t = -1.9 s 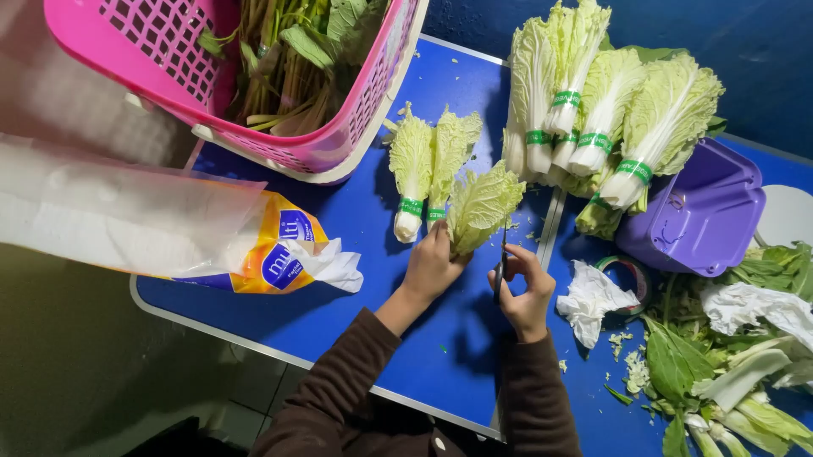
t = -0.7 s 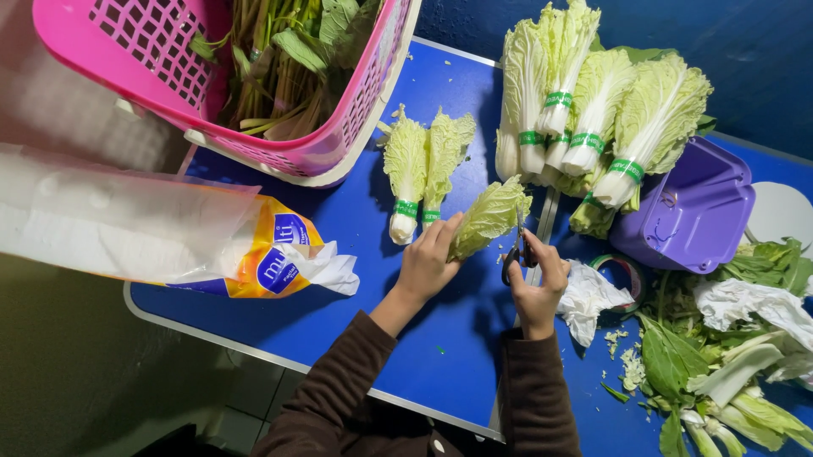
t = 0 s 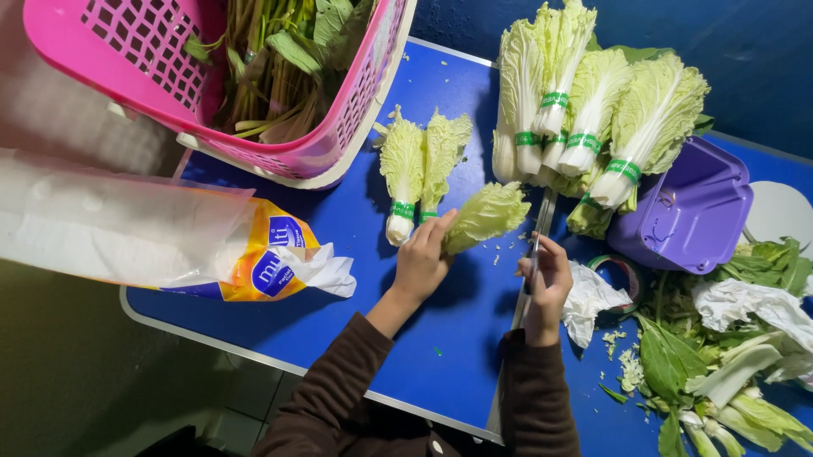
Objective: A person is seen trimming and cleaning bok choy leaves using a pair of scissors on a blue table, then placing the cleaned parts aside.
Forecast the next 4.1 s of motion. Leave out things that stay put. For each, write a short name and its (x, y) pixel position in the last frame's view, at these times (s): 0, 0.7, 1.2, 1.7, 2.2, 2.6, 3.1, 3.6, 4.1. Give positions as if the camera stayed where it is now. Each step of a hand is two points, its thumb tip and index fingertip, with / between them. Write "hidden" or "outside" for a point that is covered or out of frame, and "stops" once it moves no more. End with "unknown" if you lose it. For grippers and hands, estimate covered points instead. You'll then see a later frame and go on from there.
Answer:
small napa cabbage bundle with green band: (478, 222) (477, 224) (477, 225) (476, 231) (475, 238) (472, 240) (468, 242) (467, 243) (467, 236)
left hand: (445, 249)/(453, 212) (466, 247)/(460, 223) (463, 248)/(457, 228) (454, 250)/(456, 228) (446, 256)/(455, 229) stops
right hand: (529, 262)/(538, 234) (514, 267)/(533, 229) (517, 265)/(533, 233) (520, 272)/(538, 242) (519, 269)/(537, 239) (513, 267)/(535, 238) (510, 263)/(529, 240) (511, 262)/(531, 238) (508, 272)/(527, 244)

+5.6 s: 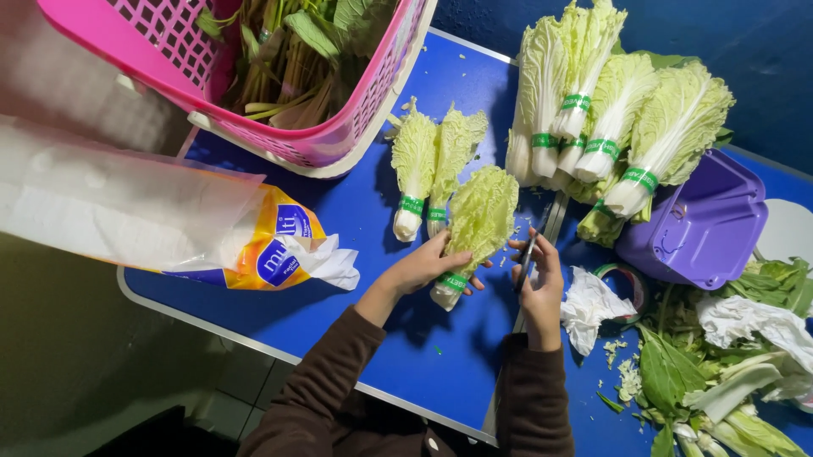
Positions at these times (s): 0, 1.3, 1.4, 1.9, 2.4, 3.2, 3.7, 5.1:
black-handled scissors: (526, 258) (506, 254) (501, 251) (527, 255) (495, 260) (499, 264) (519, 268) (523, 253)
small napa cabbage bundle with green band: (475, 234) (468, 218) (464, 218) (475, 229) (473, 229) (474, 217) (471, 215) (424, 156)
left hand: (472, 254)/(479, 243) (477, 257)/(471, 221) (471, 249)/(468, 220) (471, 257)/(480, 240) (467, 251)/(480, 234) (485, 251)/(463, 208) (471, 249)/(463, 208) (587, 127)/(570, 100)
right hand: (511, 263)/(534, 227) (484, 266)/(537, 223) (486, 265)/(533, 226) (501, 268)/(545, 233) (484, 273)/(510, 247) (497, 271)/(506, 251) (500, 267)/(530, 246) (516, 256)/(525, 237)

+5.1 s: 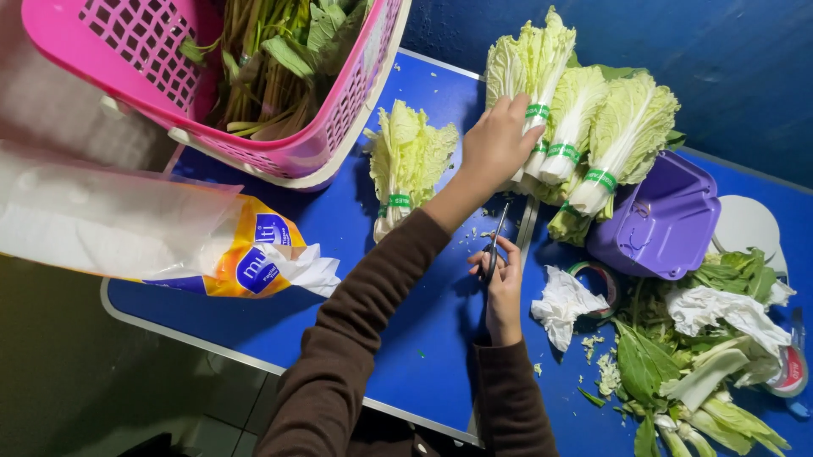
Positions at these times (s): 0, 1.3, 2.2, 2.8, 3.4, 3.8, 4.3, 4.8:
black-handled scissors: (493, 250) (490, 256) (505, 256) (512, 249) (516, 256) (512, 254) stops
long napa cabbage bundle with green band: (545, 83) (463, 202) (455, 208) (460, 213) (452, 219) (452, 226) (448, 227) (445, 228)
left hand: (543, 130)/(526, 107) (437, 240)/(436, 204) (401, 232)/(421, 205) (406, 232)/(427, 208) (395, 242)/(416, 211) (391, 247)/(416, 220) (387, 240)/(412, 219) (387, 231)/(409, 218)
right hand: (485, 253)/(494, 235) (475, 261)/(497, 234) (483, 263)/(516, 239) (492, 258)/(521, 237) (499, 265)/(525, 238) (497, 264)/(519, 238) stops

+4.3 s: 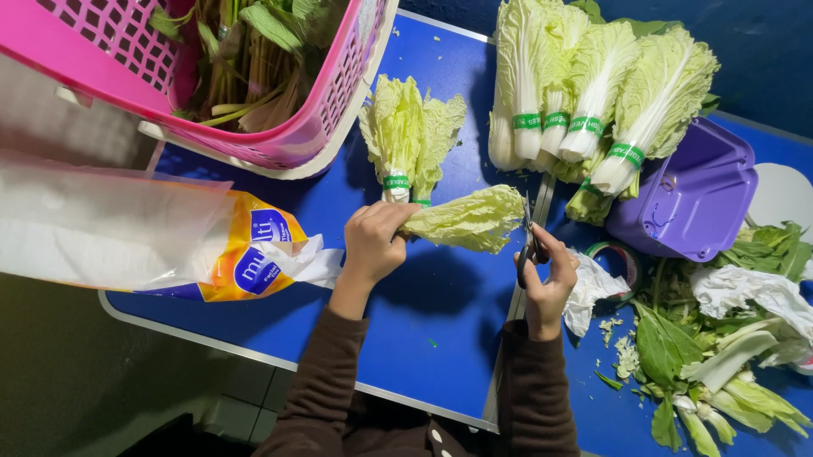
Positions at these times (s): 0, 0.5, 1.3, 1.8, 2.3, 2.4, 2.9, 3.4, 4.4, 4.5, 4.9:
long napa cabbage bundle with green band: (461, 221) (458, 222) (452, 217) (454, 218) (451, 218) (451, 217) (453, 221) (445, 207) (468, 207) (470, 207) (481, 216)
left hand: (394, 233)/(420, 211) (394, 225)/(417, 211) (391, 223)/(413, 207) (399, 223)/(414, 208) (388, 222)/(411, 208) (389, 222)/(412, 209) (387, 228)/(415, 209) (377, 211)/(410, 200) (450, 238)/(465, 239) (453, 240)/(466, 238) (465, 258)/(473, 247)
right hand: (514, 254)/(535, 228) (512, 252)/(532, 228) (508, 257)/(529, 225) (503, 254)/(519, 227) (499, 258)/(523, 228) (497, 259)/(521, 229) (501, 250)/(520, 226) (516, 248)/(543, 227) (497, 261)/(518, 230) (498, 261)/(521, 231) (505, 257)/(528, 230)

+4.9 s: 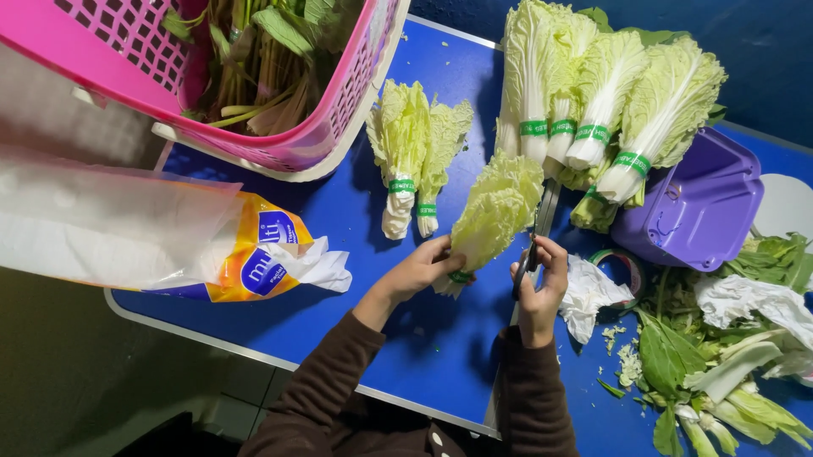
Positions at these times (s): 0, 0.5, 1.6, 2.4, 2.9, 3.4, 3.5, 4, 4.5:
black-handled scissors: (530, 255) (530, 254) (531, 263) (545, 252) (538, 248) (547, 247) (545, 249) (550, 245) (550, 257)
left hand: (471, 263)/(479, 253) (469, 264)/(481, 243) (468, 274)/(466, 239) (462, 271)/(450, 246) (462, 266)/(451, 246) (461, 264)/(452, 244) (461, 264)/(452, 244) (456, 263)/(455, 242) (449, 261)/(452, 240)
right hand: (510, 263)/(534, 236) (511, 260)/(536, 236) (521, 276)/(532, 238) (523, 265)/(556, 240) (517, 255)/(547, 235) (528, 254)/(560, 234) (523, 255)/(552, 234) (531, 255)/(558, 236) (530, 264)/(559, 241)

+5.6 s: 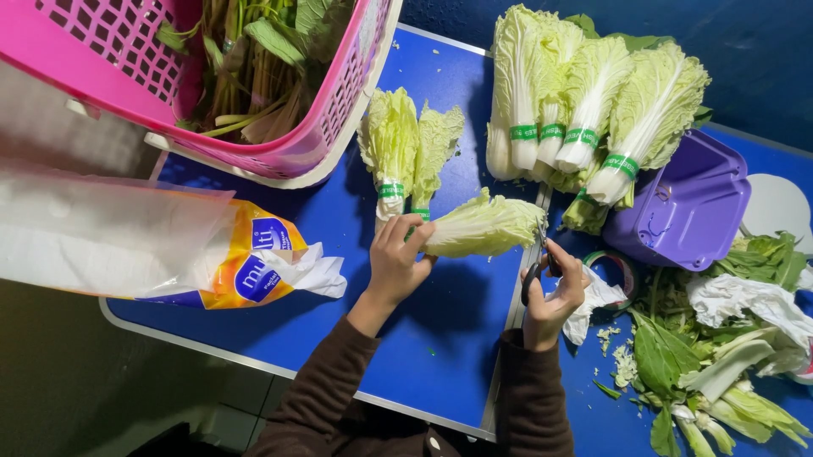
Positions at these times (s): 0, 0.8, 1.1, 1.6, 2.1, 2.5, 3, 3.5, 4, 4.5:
black-handled scissors: (542, 259) (557, 245) (543, 248) (509, 254) (526, 242) (537, 252) (523, 259) (511, 262) (509, 260) (516, 259)
long napa cabbage bundle with green band: (474, 230) (469, 227) (465, 225) (466, 224) (463, 219) (464, 223) (456, 215) stops
left hand: (433, 245)/(435, 229) (428, 241)/(430, 226) (422, 238)/(427, 224) (420, 236)/(425, 221) (421, 232)/(421, 218) (421, 231)/(426, 226) (414, 228)/(421, 222) (408, 230)/(414, 220) stops
right hand: (520, 267)/(549, 242) (538, 261)/(563, 236) (517, 258)/(561, 227) (519, 253)/(513, 258) (505, 262)/(534, 220) (534, 278)/(552, 226) (502, 279)/(538, 237) (494, 277)/(514, 240) (490, 272)/(509, 240) (499, 269)/(515, 240)

